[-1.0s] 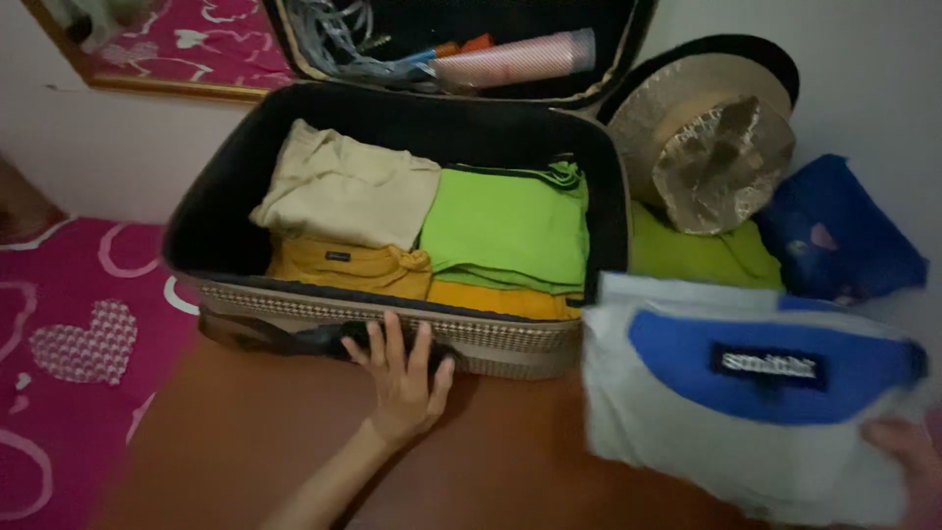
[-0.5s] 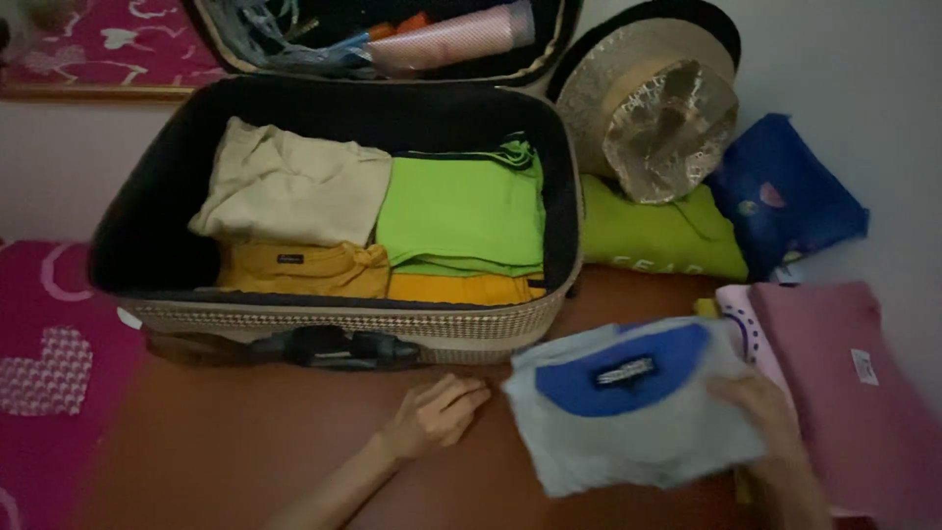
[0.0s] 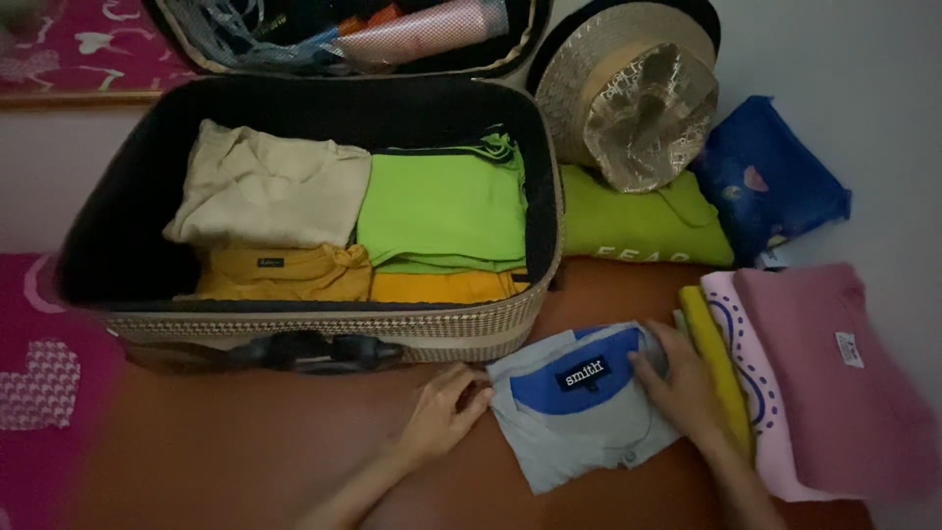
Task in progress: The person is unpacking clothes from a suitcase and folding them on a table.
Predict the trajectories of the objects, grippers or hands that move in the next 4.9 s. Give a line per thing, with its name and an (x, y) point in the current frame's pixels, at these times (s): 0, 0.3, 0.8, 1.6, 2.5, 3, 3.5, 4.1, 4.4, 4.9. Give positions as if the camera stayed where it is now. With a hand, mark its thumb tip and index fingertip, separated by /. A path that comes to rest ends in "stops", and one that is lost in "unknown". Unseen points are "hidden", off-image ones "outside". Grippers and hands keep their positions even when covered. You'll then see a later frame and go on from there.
grey shirt with blue collar lining: (583, 406) (577, 401) (581, 402) (584, 401) (581, 400) (584, 405) (585, 408) (660, 444) (632, 399) (601, 402)
left hand: (489, 395)/(485, 380) (503, 412)/(491, 378) (499, 415)/(499, 398) (519, 414)/(505, 366) (517, 416)/(509, 387) (521, 418)/(507, 368) (511, 430)/(516, 414) (532, 447)/(542, 416) (565, 344)/(555, 284) (523, 445)/(509, 421)
right hand: (633, 356)/(645, 321) (633, 359)/(643, 322) (634, 357)/(644, 333) (649, 391)/(644, 373) (627, 366)/(637, 321) (639, 370)/(641, 336) (640, 399)/(642, 344) (797, 398)/(786, 385) (717, 328)/(753, 279) (615, 326)/(613, 304)

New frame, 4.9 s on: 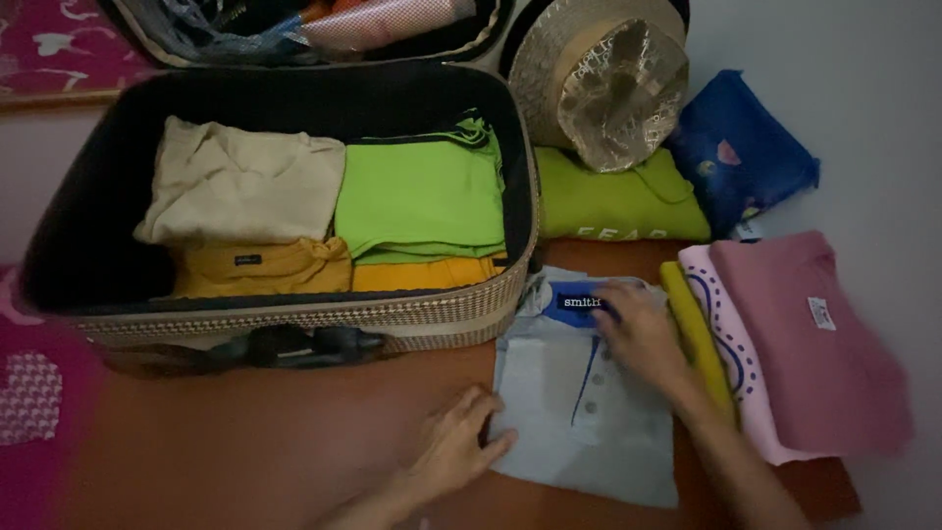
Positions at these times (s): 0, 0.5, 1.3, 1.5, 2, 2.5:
left hand: (510, 435)/(496, 413) (503, 449)/(508, 433) (503, 479)/(507, 475) (502, 482)/(503, 482) (504, 488)/(524, 472) (503, 495)/(519, 475)
right hand: (597, 314)/(595, 292) (561, 305)/(567, 300) (549, 290)/(556, 275) (544, 301)/(547, 283) (643, 298)/(629, 275) (540, 320)/(548, 283)

